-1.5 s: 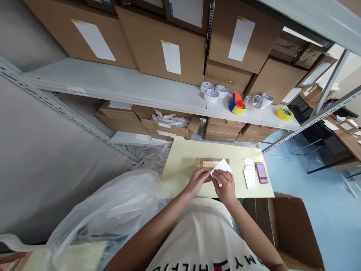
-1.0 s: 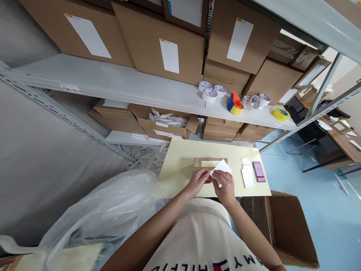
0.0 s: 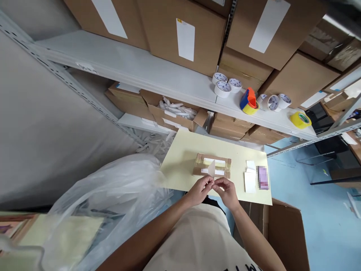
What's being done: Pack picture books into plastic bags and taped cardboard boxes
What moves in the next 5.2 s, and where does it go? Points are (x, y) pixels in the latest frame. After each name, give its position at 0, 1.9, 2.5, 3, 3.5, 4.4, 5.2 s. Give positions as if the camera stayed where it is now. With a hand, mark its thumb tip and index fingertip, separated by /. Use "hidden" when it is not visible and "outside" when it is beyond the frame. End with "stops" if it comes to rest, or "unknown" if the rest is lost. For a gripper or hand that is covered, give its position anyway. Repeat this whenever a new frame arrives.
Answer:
left hand: (215, 181)/(212, 187) (193, 122)/(191, 116) (203, 167)/(203, 170) (208, 171)/(203, 177) (204, 165)/(202, 171) (203, 166)/(202, 171) (209, 175)/(213, 163)
right hand: (212, 185)/(213, 184) (221, 174)/(219, 179) (214, 174)/(216, 171) (226, 176)/(224, 177) (222, 168)/(220, 169) (220, 169)/(219, 168) (216, 172)/(216, 162)

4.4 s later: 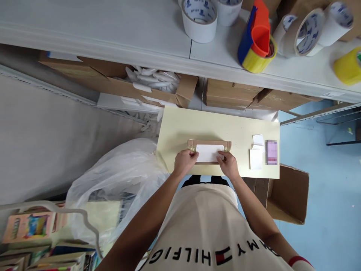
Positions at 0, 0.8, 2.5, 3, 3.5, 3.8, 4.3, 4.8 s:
white adhesive label: (210, 153) (210, 150) (215, 153) (211, 157) (262, 200) (275, 214) (306, 222) (308, 205)
small taped cardboard box: (210, 151) (210, 151) (212, 153) (211, 157) (265, 201) (278, 214) (307, 223) (307, 204)
left hand: (197, 153)/(196, 159) (204, 163)/(208, 148) (201, 156)/(189, 139) (203, 155)/(197, 144) unknown
right hand: (218, 156)/(216, 153) (213, 159)/(212, 147) (224, 161)/(234, 152) (226, 167)/(232, 159) (282, 224)/(285, 216) (291, 239)/(294, 235) (307, 241)/(315, 249) (291, 223)/(295, 219)

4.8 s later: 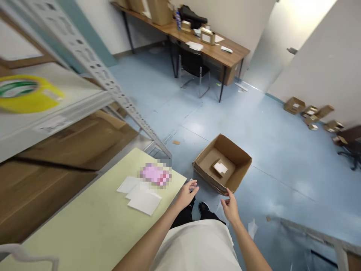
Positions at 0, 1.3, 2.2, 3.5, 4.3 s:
right hand: (223, 199)/(225, 188) outside unknown

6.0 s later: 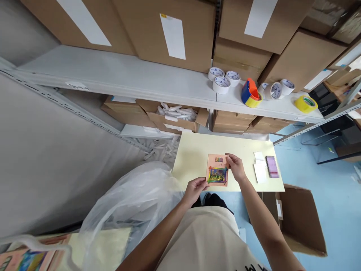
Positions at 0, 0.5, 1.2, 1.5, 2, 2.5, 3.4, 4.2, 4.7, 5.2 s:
small peach picture book: (218, 170) (218, 165) (220, 162) (222, 157) (224, 157) (225, 159) (219, 154) (218, 154) (199, 153) (189, 152)
left hand: (208, 182)/(209, 180) (209, 176)/(209, 176) (213, 170)/(215, 168) (215, 168)/(213, 167) (215, 168)/(215, 165) (215, 168)/(215, 165) (212, 159)/(213, 160) (209, 160)/(208, 153) (194, 162)/(193, 153) (184, 158)/(185, 154)
right hand: (226, 156)/(224, 155) (226, 151)/(224, 150) (226, 150)/(225, 152) (226, 146)/(224, 146) (233, 144)/(229, 144) (233, 145)/(227, 140) (229, 154)/(227, 146) (226, 157)/(224, 152) (207, 154)/(205, 151) (196, 154)/(196, 151)

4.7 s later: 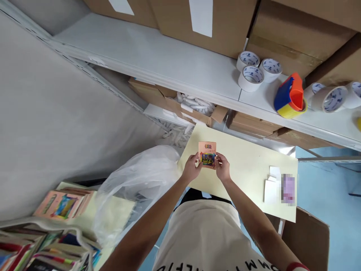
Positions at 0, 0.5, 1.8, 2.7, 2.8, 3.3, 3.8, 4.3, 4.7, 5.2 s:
small peach picture book: (207, 155) (199, 147) (201, 142) stops
orange and blue tape dispenser: (290, 97) (290, 97) (290, 97) (290, 97) (288, 99) (292, 114) (266, 169) (259, 171) (259, 170) (261, 174)
left hand: (200, 162)/(201, 152) (193, 153)/(195, 148) (190, 154)/(192, 147) (275, 115)/(273, 103) (284, 107)/(280, 96) (288, 128)/(279, 117) (261, 179)/(258, 166) (254, 182)/(253, 169) (254, 183)/(250, 169) (225, 189)/(222, 178)
right hand: (216, 159)/(214, 153) (205, 151)/(206, 148) (204, 158)/(208, 152) (297, 116)/(304, 111) (297, 109)/(301, 105) (296, 135)/(300, 123) (266, 182)/(270, 173) (258, 181)/(262, 174) (257, 183)/(263, 175) (249, 185)/(249, 179)

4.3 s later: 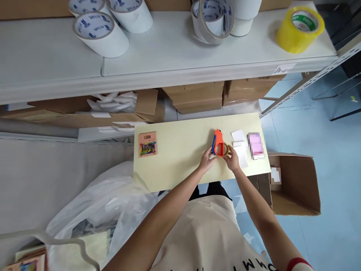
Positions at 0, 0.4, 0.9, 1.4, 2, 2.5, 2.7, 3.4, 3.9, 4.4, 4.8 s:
white foam wrapping bag: hidden hidden hidden hidden (89, 218) (85, 224) (81, 232) outside outside outside (128, 211)
left hand: (217, 157)/(214, 145) (218, 159)/(212, 146) (182, 181)/(179, 170) (106, 236)/(109, 228) (74, 237)/(76, 223) (68, 243)/(73, 227) (67, 243)/(73, 227) outside outside outside/(16, 263) (80, 203)/(84, 200)
right hand: (222, 155)/(227, 145) (223, 157)/(229, 146) (206, 165)/(204, 159) (125, 222)/(121, 222) (129, 214)/(127, 212) (106, 223)/(102, 218) (104, 219)/(102, 215) outside outside (92, 218)/(109, 194) (184, 188)/(189, 178)

